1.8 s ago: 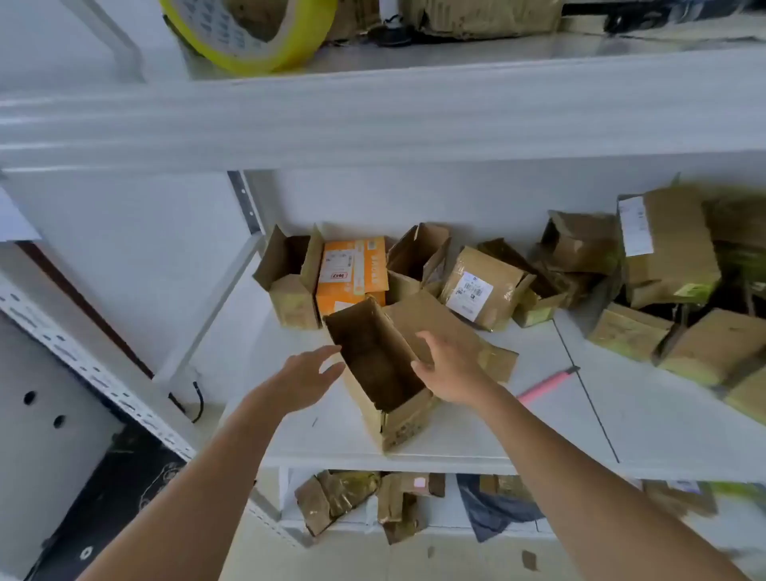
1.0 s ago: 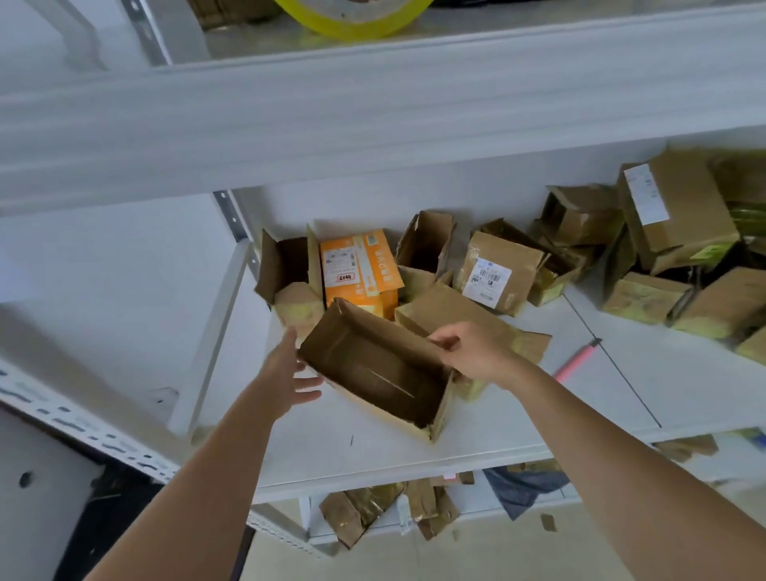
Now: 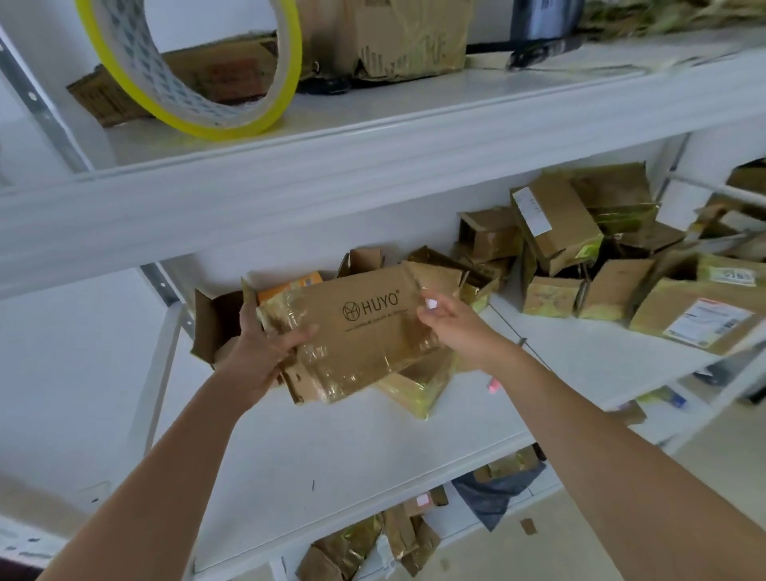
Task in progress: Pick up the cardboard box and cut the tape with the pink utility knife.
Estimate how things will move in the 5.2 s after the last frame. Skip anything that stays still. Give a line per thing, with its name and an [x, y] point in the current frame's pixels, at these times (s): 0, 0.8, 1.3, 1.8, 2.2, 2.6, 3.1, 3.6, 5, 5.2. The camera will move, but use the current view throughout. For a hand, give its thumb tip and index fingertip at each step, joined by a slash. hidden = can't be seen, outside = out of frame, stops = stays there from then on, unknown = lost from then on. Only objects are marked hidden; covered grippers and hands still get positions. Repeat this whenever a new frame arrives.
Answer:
brown HUYO cardboard box: [357, 332] [496, 300] [562, 316] [586, 378] [570, 431] [546, 389] [533, 389] [572, 366] [602, 342] [604, 342]
pink utility knife: [497, 382] [497, 382] [497, 382] [497, 382] [497, 382] [505, 377] [515, 370] [569, 315] [565, 301] [565, 305]
left hand: [320, 328]/[269, 291] [484, 277]/[439, 275] [555, 327]/[535, 331] [559, 376]/[553, 394] [532, 417]/[531, 446] [523, 374]/[496, 396] [513, 378]/[480, 398] [553, 356]/[522, 376] [569, 331]/[541, 349] [568, 330]/[537, 348]
right hand: [416, 312]/[416, 291] [492, 289]/[500, 261] [592, 347]/[559, 287] [575, 367]/[546, 332] [563, 410]/[523, 383] [536, 356]/[514, 350] [532, 350]/[520, 356] [553, 316]/[559, 318] [551, 299]/[549, 299] [553, 304]/[552, 302]

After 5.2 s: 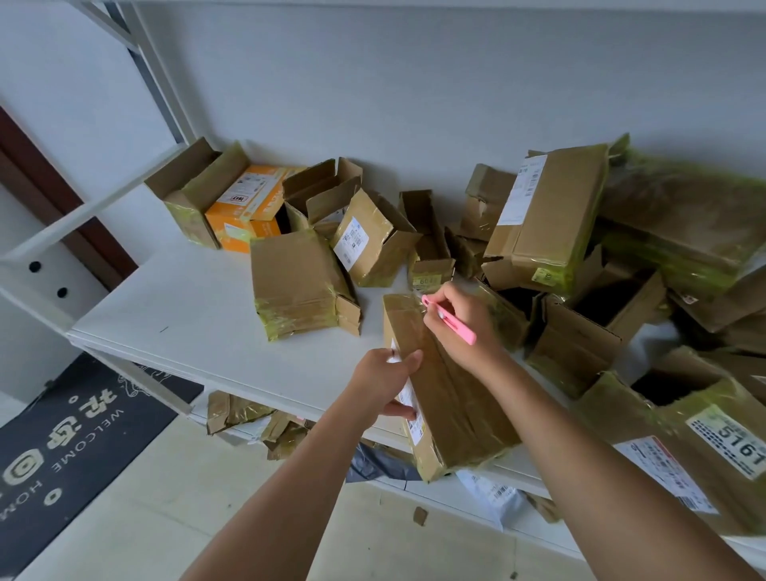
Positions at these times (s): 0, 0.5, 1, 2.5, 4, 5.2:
brown HUYO cardboard box: [448, 386] [448, 383] [441, 381] [473, 420] [481, 420] [475, 418]
pink utility knife: [451, 321] [461, 333] [509, 388] [582, 496] [548, 543] [586, 571]
left hand: [418, 346]/[396, 347] [421, 347]/[398, 349] [424, 349]/[403, 354] [463, 386]/[449, 388] [465, 383]/[452, 332] [473, 388]/[459, 318]
right hand: [429, 308]/[431, 306] [434, 321]/[437, 321] [462, 383]/[470, 394] [530, 467]/[531, 474] [522, 493]/[532, 517] [572, 511]/[573, 520]

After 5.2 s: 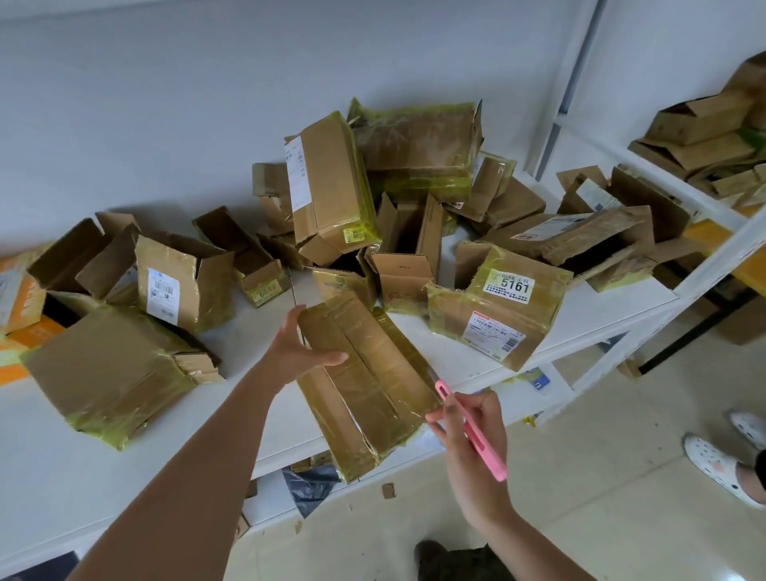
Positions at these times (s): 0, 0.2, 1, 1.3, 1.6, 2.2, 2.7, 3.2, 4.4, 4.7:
brown HUYO cardboard box: [363, 381] [350, 385] [311, 388] stops
pink utility knife: [472, 431] [458, 425] [438, 326] [439, 345] [427, 346] [441, 387] [433, 368] [432, 368] [436, 377] [456, 389]
left hand: [347, 358]/[307, 308] [332, 358]/[289, 324] [337, 381]/[288, 334] [340, 383]/[293, 333] [340, 387]/[300, 334] [337, 388]/[299, 335] [336, 389]/[299, 335] [336, 388]/[300, 335] [334, 388]/[298, 335] [314, 367]/[284, 325]
right hand: [449, 398]/[452, 405] [434, 394]/[439, 400] [421, 321]/[412, 319] [414, 335]/[418, 341] [403, 335]/[409, 343] [406, 370]/[421, 384] [406, 351]/[413, 361] [406, 353]/[413, 363] [399, 359]/[414, 370] [426, 373]/[432, 382]

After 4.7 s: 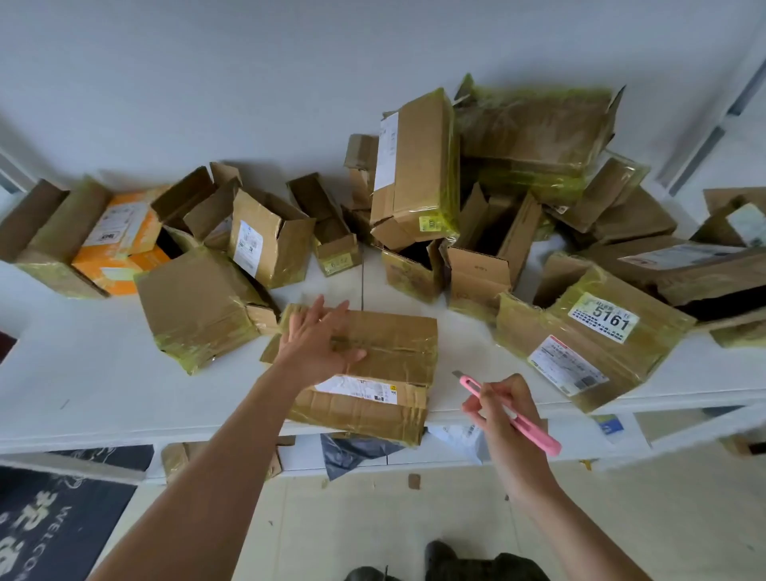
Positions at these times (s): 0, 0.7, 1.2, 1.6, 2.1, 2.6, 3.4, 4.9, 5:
brown HUYO cardboard box: [359, 371] [334, 368] [331, 371] [338, 373] [341, 372] [340, 371] [342, 371] [310, 387] [309, 390]
pink utility knife: [509, 414] [463, 401] [464, 367] [483, 404] [466, 384] [454, 435] [464, 396] [435, 376] [435, 376]
left hand: [366, 348]/[347, 299] [312, 334]/[277, 344] [334, 355]/[309, 339] [379, 392]/[350, 322] [380, 380]/[354, 318] [378, 380]/[353, 318] [378, 380]/[355, 318] [320, 369]/[246, 343] [322, 382]/[244, 343]
right hand: [479, 387]/[483, 399] [439, 368]/[441, 380] [442, 337]/[446, 349] [458, 375]/[460, 384] [446, 360]/[449, 369] [428, 402]/[432, 416] [439, 370]/[442, 381] [365, 379]/[346, 361] [362, 384]/[347, 370]

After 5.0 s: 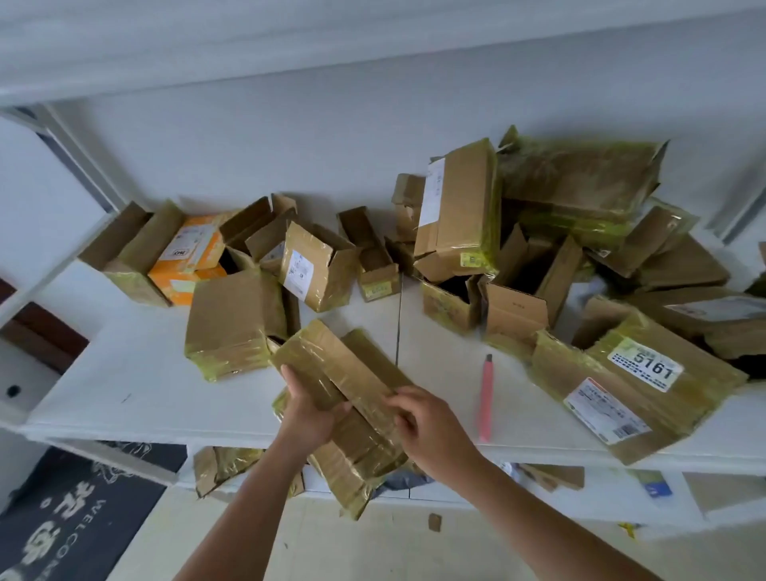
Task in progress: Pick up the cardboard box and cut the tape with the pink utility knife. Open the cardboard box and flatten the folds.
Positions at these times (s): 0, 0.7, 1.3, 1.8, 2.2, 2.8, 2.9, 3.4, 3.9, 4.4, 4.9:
brown HUYO cardboard box: [343, 410] [340, 412] [348, 410] [363, 373] [364, 357] [367, 367] [375, 366] [380, 355] [369, 356] [369, 357] [351, 349]
left hand: [356, 404]/[288, 360] [343, 406]/[284, 365] [337, 406]/[283, 364] [340, 390]/[298, 316] [355, 349]/[307, 287] [339, 356]/[309, 289] [341, 355]/[313, 286] [346, 354]/[324, 283] [359, 342]/[295, 292] [354, 364]/[316, 314] [336, 328]/[294, 317]
right hand: [395, 410]/[380, 394] [346, 405]/[353, 359] [357, 386]/[357, 360] [346, 329]/[392, 260] [351, 344]/[368, 278] [399, 352]/[369, 291] [402, 337]/[393, 291] [410, 333]/[403, 261] [371, 314]/[368, 275] [372, 322]/[373, 280] [386, 391]/[392, 317]

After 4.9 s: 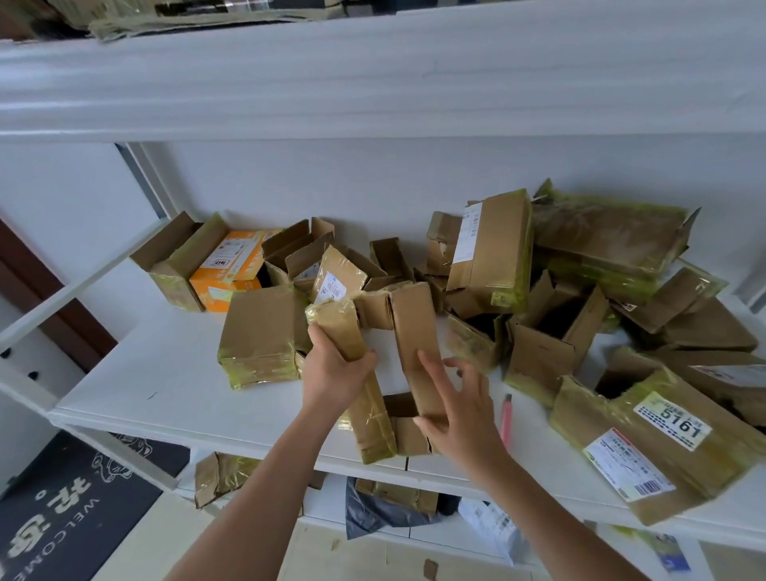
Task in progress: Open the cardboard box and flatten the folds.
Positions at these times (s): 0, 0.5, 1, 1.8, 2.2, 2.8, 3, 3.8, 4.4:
brown HUYO cardboard box: [383, 371] [393, 419] [380, 417] [384, 422] [381, 420] [379, 406] [398, 382] [378, 371] [376, 370]
left hand: [371, 349]/[333, 334] [376, 392]/[332, 362] [396, 470]/[404, 428] [389, 478]/[395, 436] [390, 459]/[389, 439] [380, 398]/[331, 378] [385, 398]/[345, 341] [359, 363]/[326, 313] [344, 350]/[344, 367]
right hand: [411, 417]/[426, 345] [441, 428]/[420, 369] [429, 427]/[432, 413] [424, 451]/[417, 417] [422, 447]/[415, 410] [414, 420]/[415, 383] [414, 379]/[419, 304] [392, 350]/[381, 305] [411, 347]/[414, 297]

